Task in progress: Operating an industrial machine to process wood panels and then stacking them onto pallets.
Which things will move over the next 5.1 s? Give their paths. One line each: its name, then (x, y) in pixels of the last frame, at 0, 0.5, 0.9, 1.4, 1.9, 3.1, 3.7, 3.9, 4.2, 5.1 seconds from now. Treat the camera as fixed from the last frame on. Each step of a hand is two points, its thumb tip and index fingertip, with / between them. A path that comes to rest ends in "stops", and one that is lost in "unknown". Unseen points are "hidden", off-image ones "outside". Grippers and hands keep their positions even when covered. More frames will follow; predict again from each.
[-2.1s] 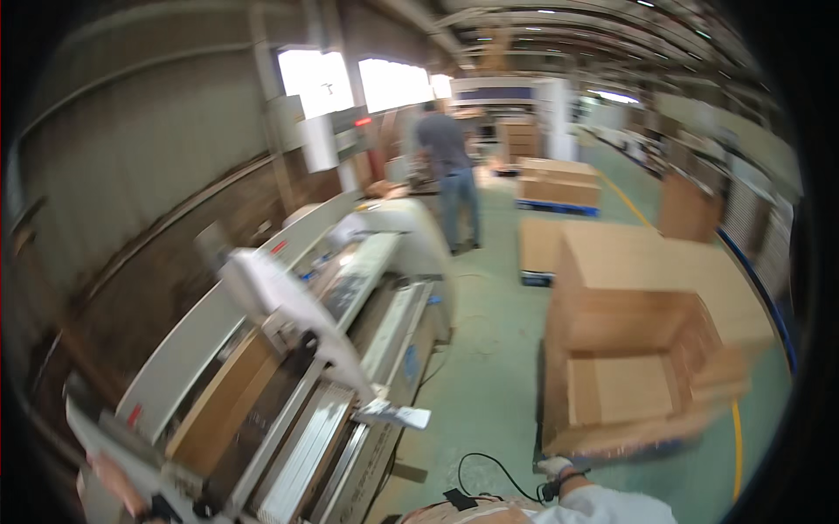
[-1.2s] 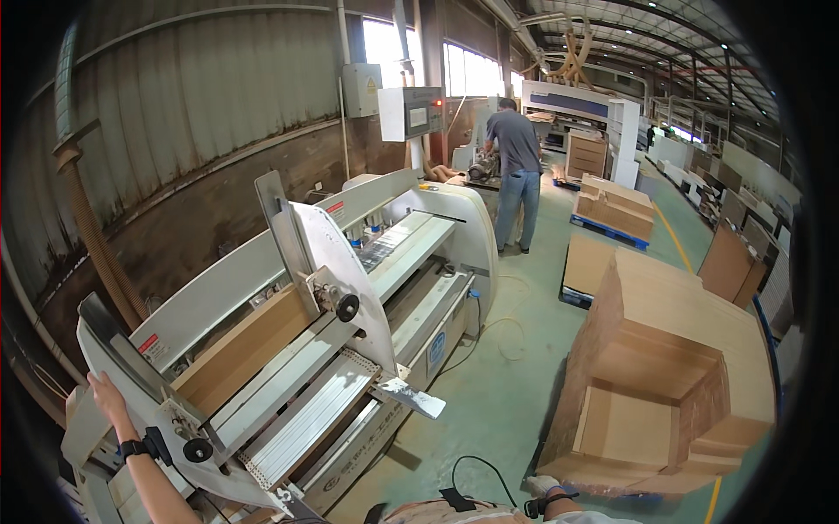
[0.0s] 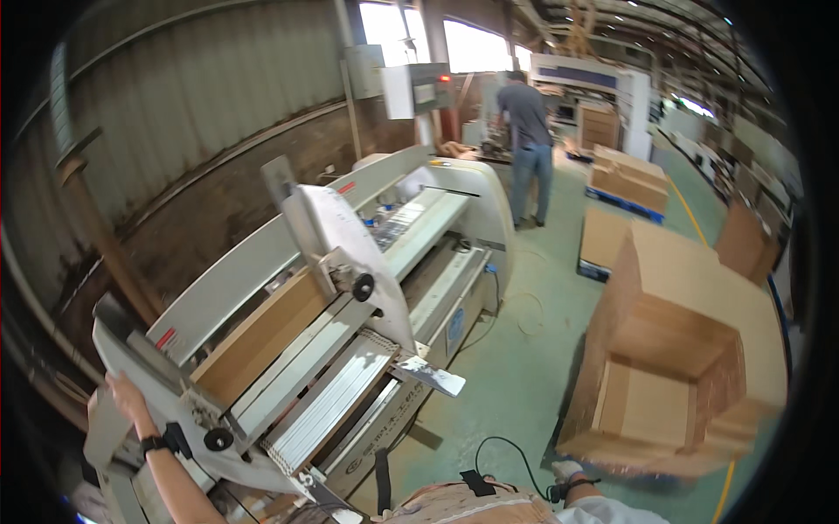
right hand: (550, 471)/(552, 471) (542, 463)/(544, 455) (545, 461)/(540, 454) (543, 462)/(542, 458) (538, 460)/(544, 462) (537, 458)/(541, 458) (534, 457)/(540, 463) stops

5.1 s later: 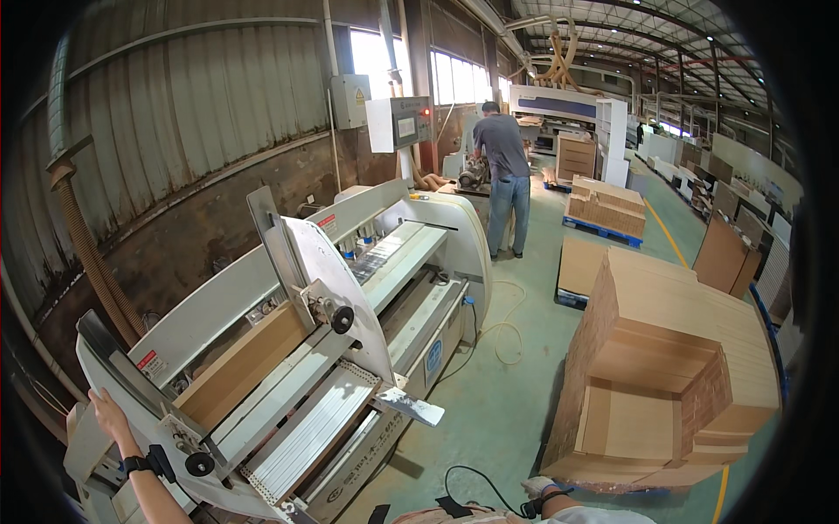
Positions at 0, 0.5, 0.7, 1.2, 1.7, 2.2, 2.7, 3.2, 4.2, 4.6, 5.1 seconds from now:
left hand: (100, 390)/(90, 389) (98, 392)/(89, 390) (100, 390)/(90, 388) (100, 390)/(91, 389) (100, 392)/(89, 390) (101, 390)/(91, 390) (101, 390)/(91, 390) (100, 391)/(90, 391) (160, 438)/(144, 431) (499, 392)/(496, 398) (610, 320)/(598, 330)
right hand: (520, 487)/(524, 489) (521, 484)/(525, 491) (524, 488)/(525, 489) (523, 482)/(528, 487) (519, 484)/(527, 490) (523, 490)/(525, 486) (528, 493)/(523, 484) (532, 493)/(527, 486) (576, 483)/(577, 485) (654, 397)/(659, 399) (679, 340)/(674, 360)

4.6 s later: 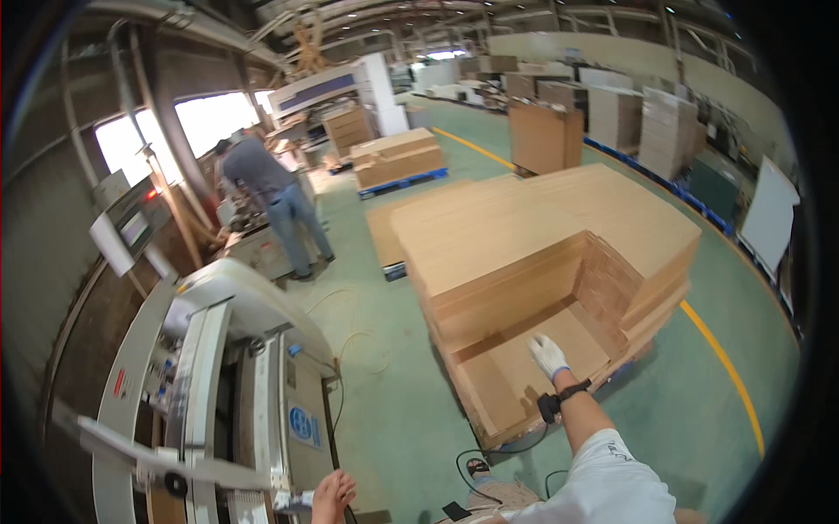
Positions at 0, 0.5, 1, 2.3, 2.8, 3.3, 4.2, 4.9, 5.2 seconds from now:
bundle of wood-grain panels: (514, 272) (513, 265) (506, 270) (237, 414) hidden hidden outside stops
left hand: (334, 477)/(342, 476) (419, 300)/(416, 313) (432, 314)/(423, 326) (231, 421)/(231, 429) unknown
right hand: (530, 342)/(539, 334) (521, 261)/(530, 279) (513, 262)/(534, 280) (309, 319)/(305, 328) (266, 354)/(262, 347) (414, 306)/(407, 304) (406, 338)/(411, 346) (554, 359)/(546, 365) (552, 351)/(542, 358)

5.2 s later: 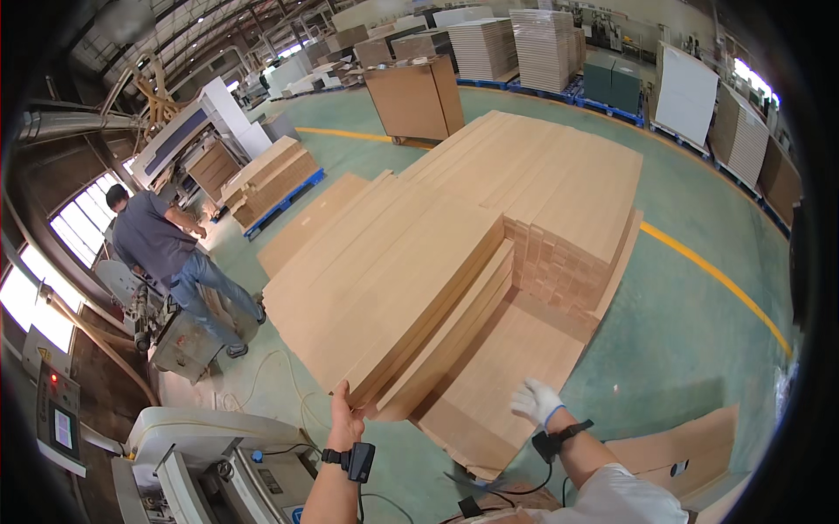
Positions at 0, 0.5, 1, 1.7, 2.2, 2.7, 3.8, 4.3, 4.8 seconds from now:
bundle of wood-grain panels: (433, 314) (437, 324) (350, 444) outside hidden hidden hidden hidden hidden
left hand: (344, 383)/(350, 383) (362, 422)/(365, 422) (270, 518)/(276, 494) outside unknown
right hand: (530, 379)/(521, 384) (461, 305)/(472, 312) (442, 356)/(429, 358) outside outside (341, 516)/(331, 498) (357, 515)/(358, 492) (343, 502)/(346, 489) (386, 455)/(395, 448)

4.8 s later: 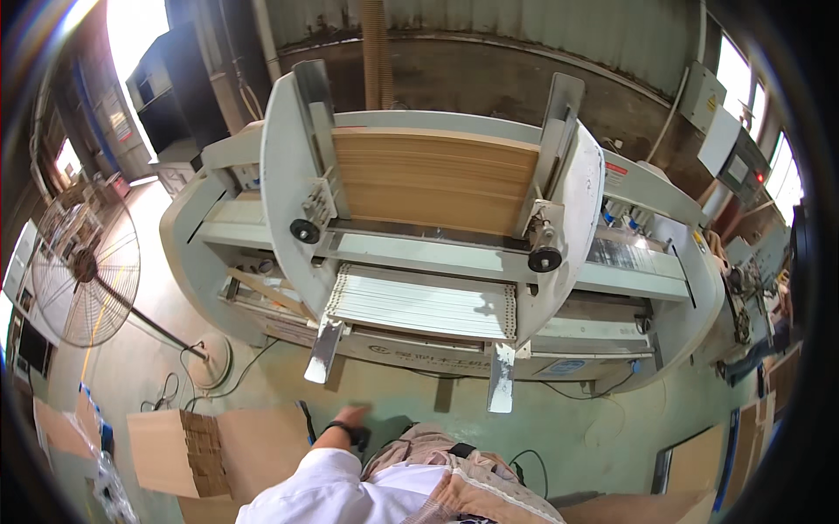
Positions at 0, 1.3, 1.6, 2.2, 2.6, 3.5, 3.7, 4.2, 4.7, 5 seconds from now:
bundle of white-edged drilled panels: (422, 316) (417, 330) (416, 336) (421, 342) (419, 337) (417, 338) (416, 332) (421, 339) stops
left hand: (353, 417)/(354, 413) (337, 312)/(324, 299) (337, 322)/(324, 307) (348, 311)/(337, 309) (347, 314)/(334, 306) (368, 330)/(368, 301) (349, 309)/(337, 292) (333, 310)/(331, 307) (400, 343)/(408, 306) (416, 350)/(434, 315)
right hand: (573, 497)/(566, 499) (621, 175)/(639, 164) (638, 183)/(658, 183) unknown

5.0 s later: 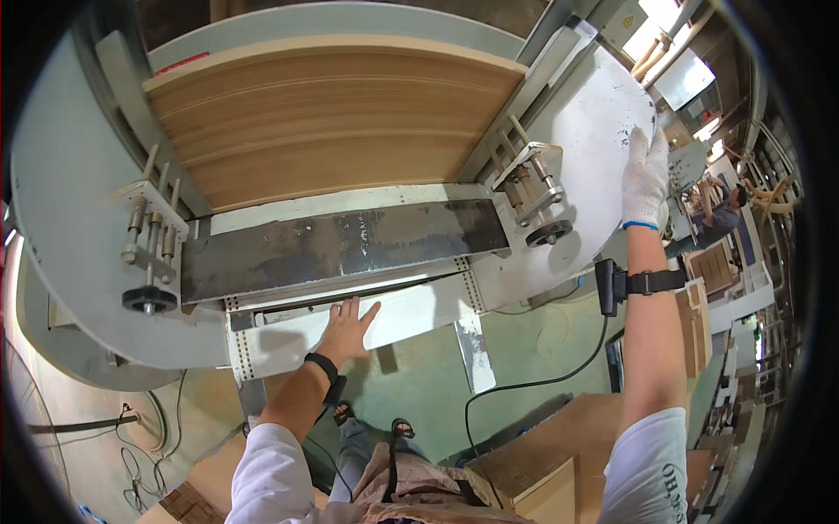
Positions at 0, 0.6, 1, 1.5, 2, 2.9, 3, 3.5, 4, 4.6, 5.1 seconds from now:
bundle of white-edged drilled panels: (354, 327) (305, 462) (290, 482) (218, 405) (217, 394) outside outside outside outside outside outside
left hand: (366, 354)/(375, 306) (351, 481)/(379, 468) (323, 521)/(345, 516) outside outside outside outside outside outside outside outside
right hand: (638, 133)/(652, 123) (375, 437)/(370, 436) (348, 467)/(338, 471) (277, 434)/(251, 395) (262, 415)/(238, 381) outside outside outside outside outside outside

